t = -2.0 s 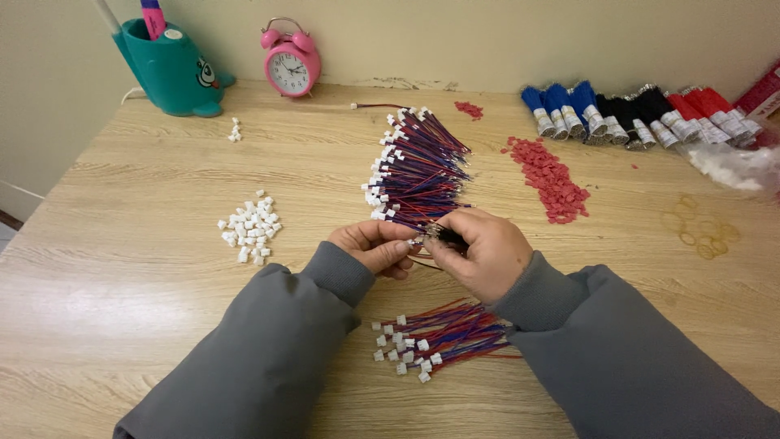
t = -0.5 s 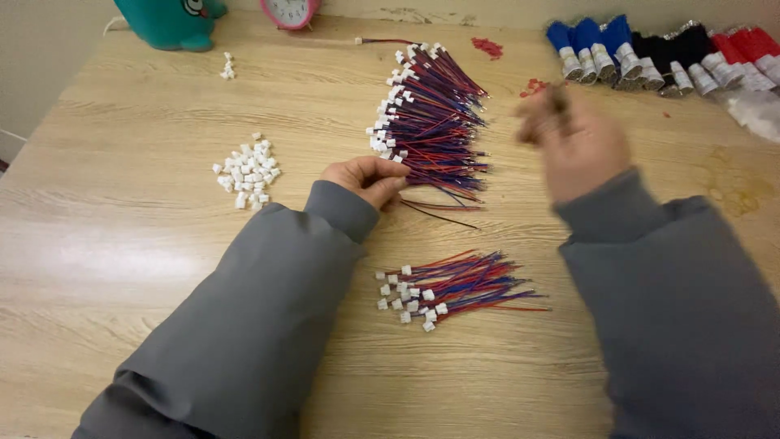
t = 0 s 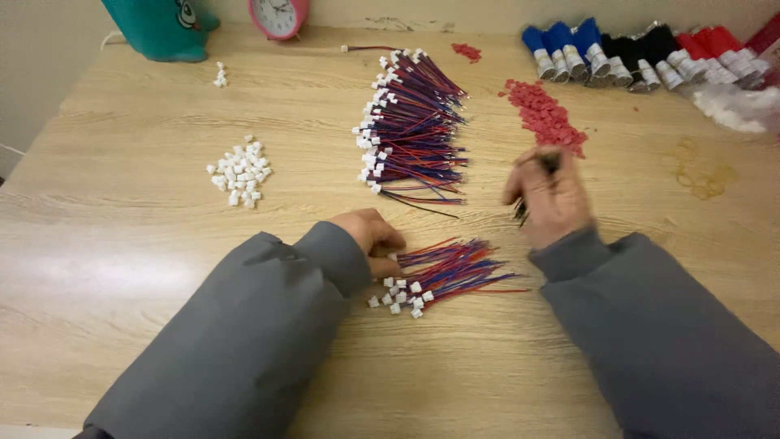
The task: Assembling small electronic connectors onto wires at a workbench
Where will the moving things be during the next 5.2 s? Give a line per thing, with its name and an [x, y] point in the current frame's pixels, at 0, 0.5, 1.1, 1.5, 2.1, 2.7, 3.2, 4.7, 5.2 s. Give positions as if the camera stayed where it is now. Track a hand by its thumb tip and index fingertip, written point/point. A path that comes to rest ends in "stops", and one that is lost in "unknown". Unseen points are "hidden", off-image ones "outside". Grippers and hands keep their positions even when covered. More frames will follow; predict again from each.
bundle of black wires: [541, 177] [434, 176] [413, 127] [418, 160] [423, 158] [427, 157] [430, 158] [461, 110] [437, 152]
white connector with wires: hidden [428, 259] [405, 197] [387, 174] [385, 164] [393, 165] [394, 167] [397, 149] [397, 149]
white connector with wires: hidden hidden [415, 252] [415, 252] [415, 252] [415, 252] [415, 252] [415, 252] [414, 225]
left hand: [396, 268]/[399, 247] [398, 264]/[404, 255] [375, 194]/[382, 172] [399, 186]/[393, 152] [390, 175]/[392, 168] [391, 180]/[392, 172] [387, 179]/[392, 170] [368, 257]/[378, 233] [379, 216]/[386, 209]
right hand: [526, 157]/[516, 163] [431, 188]/[430, 192] [404, 139]/[407, 147] [409, 171]/[413, 183] [405, 169]/[412, 169] [408, 177]/[414, 173] [413, 176]/[416, 170] [449, 114]/[453, 136] [416, 165]/[420, 169]

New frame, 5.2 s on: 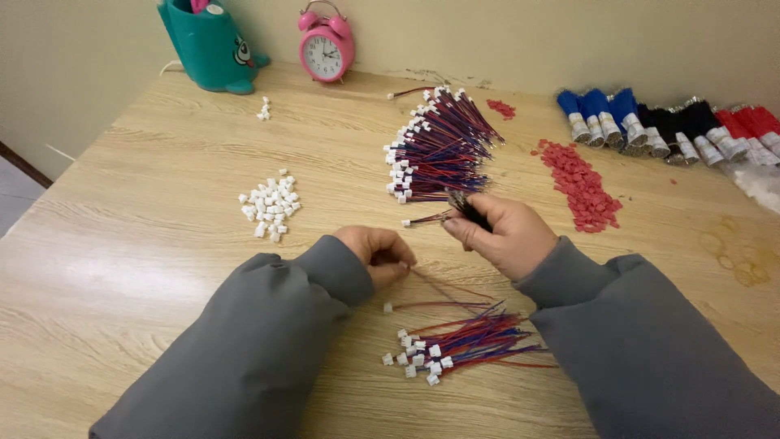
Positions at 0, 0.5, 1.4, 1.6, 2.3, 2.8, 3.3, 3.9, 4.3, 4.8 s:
bundle of black wires: [470, 212] [453, 227] [456, 224] [457, 223] [450, 233] [556, 157] [509, 198] [448, 233] [451, 229] [460, 224]
white connector with wires: [439, 283] [441, 255] [429, 242] [429, 242] [430, 238] [434, 221] [433, 222] hidden hidden hidden
white connector with wires: [434, 305] [434, 305] [434, 305] [434, 305] [434, 305] [434, 305] [437, 298] [428, 241] stops
left hand: [402, 267]/[410, 260] [419, 245]/[419, 237] [412, 240]/[419, 226] [414, 240]/[419, 229] [419, 242]/[423, 232] [398, 232]/[406, 211] [394, 298]/[394, 285] [417, 242]/[416, 231] [416, 240]/[415, 234] [409, 239]/[413, 220]
right hand: [448, 222]/[451, 226] [431, 240]/[432, 234] [438, 238]/[440, 231] [438, 238]/[441, 230] [437, 244]/[440, 236] [524, 154]/[511, 163] [501, 180]/[487, 187] [428, 242]/[433, 250] [428, 241]/[428, 235] [439, 235]/[439, 227]

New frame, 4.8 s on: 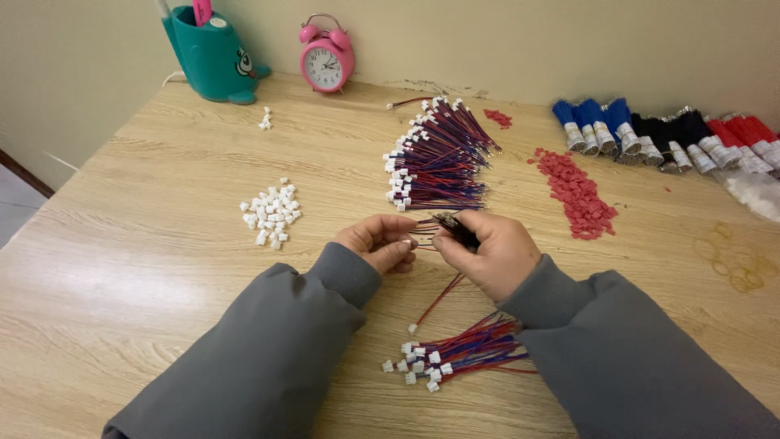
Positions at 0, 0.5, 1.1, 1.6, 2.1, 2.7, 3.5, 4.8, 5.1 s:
bundle of black wires: [458, 232] [455, 240] [453, 240] [448, 244] [544, 169] [461, 249] [447, 247] [458, 231] [456, 231]
white connector with wires: [424, 245] [424, 249] [425, 249] [425, 250] [435, 227] [434, 227] [434, 227] hidden hidden
white connector with wires: [436, 301] [436, 301] [436, 301] [436, 301] [436, 301] [437, 262] [443, 264] [430, 246] [430, 246]
left hand: [408, 247]/[412, 228] [411, 248]/[414, 226] [414, 249]/[412, 225] [418, 251]/[417, 227] [403, 248]/[408, 221] [415, 250]/[422, 245] [421, 250]/[420, 243] [415, 245]/[414, 227] [419, 245]/[417, 228]
right hand: [438, 243]/[438, 235] [438, 247]/[437, 243] [436, 246]/[441, 244] [429, 247]/[437, 248] [501, 177]/[497, 183] [447, 269]/[459, 258] [440, 253]/[433, 252] [436, 243]/[439, 237] [438, 242]/[445, 238]

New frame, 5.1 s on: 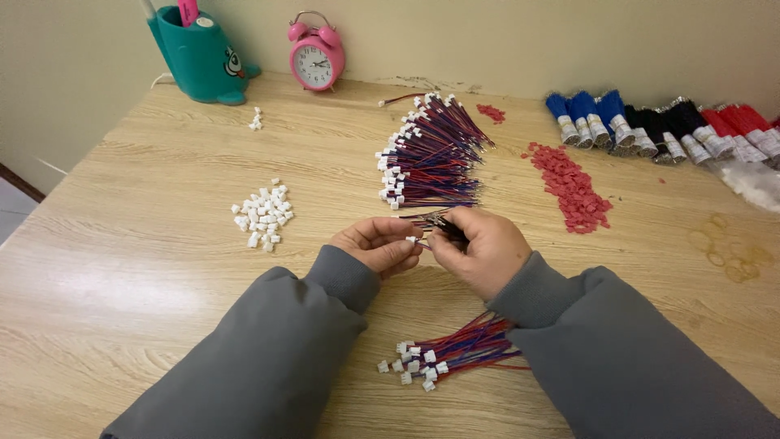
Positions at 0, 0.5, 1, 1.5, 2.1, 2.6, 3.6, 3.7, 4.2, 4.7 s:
bundle of black wires: [448, 228] [448, 235] [445, 233] [450, 335] [443, 297] [455, 279] [449, 250] [450, 253] [459, 244] [464, 245]
bunch of red and blue wires with white connectors: [450, 350] [450, 350] [450, 350] [439, 357] [433, 323] [440, 321] stops
white connector with wires: [422, 244] [424, 242] [424, 242] [432, 237] [432, 232] [432, 232] [432, 232] [432, 232] hidden hidden
white connector with wires: hidden hidden hidden hidden hidden [435, 298] [436, 268] [437, 269] [437, 264] [434, 261]
left hand: [412, 243]/[411, 226] [415, 245]/[414, 233] [419, 246]/[417, 234] [400, 241]/[409, 212] [409, 251]/[426, 243] [416, 247]/[428, 244] [427, 260]/[425, 251] [428, 261]/[426, 253] [425, 255]/[426, 249] [419, 250]/[424, 244]
right hand: [431, 239]/[438, 236] [430, 243]/[437, 242] [425, 240]/[429, 236] [451, 382]/[436, 324] [434, 334]/[440, 305] [440, 310]/[449, 294] [442, 257]/[440, 259] [439, 261]/[440, 263] [442, 257]/[439, 252] [442, 263]/[444, 257]

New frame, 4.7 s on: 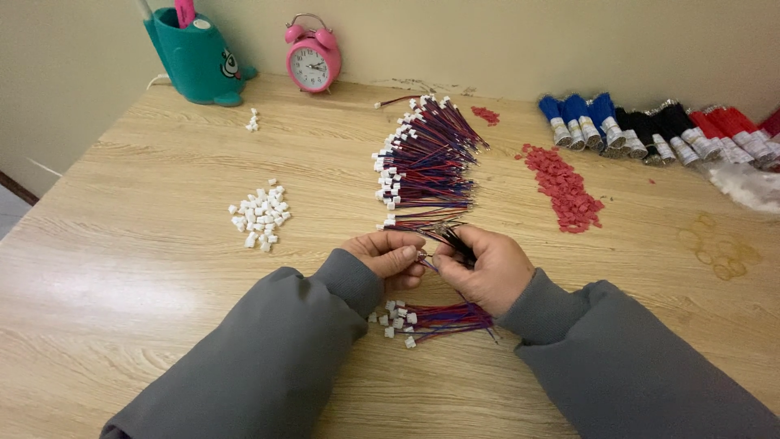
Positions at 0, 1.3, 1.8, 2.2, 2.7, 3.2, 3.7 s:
bundle of black wires: [458, 245] [460, 245] [457, 243] [455, 247] [484, 199] [446, 242] [455, 245]
white connector with wires: [429, 261] [434, 260] [437, 259] [435, 259] [435, 237] [432, 223] [432, 223]
white connector with wires: hidden [434, 274] [435, 275] [434, 275] [431, 263] [434, 257] [422, 248]
left hand: [414, 251]/[419, 244] [419, 257]/[423, 247] [421, 258]/[425, 250] [422, 259]/[425, 252] [399, 234]/[401, 221] [419, 249]/[422, 243] [409, 244]/[416, 221]
right hand: [437, 263]/[439, 257] [441, 254]/[449, 251] [442, 257]/[450, 254] [440, 256]/[443, 251] [479, 211]/[477, 223] [440, 250]/[440, 254] [435, 251]/[436, 255]

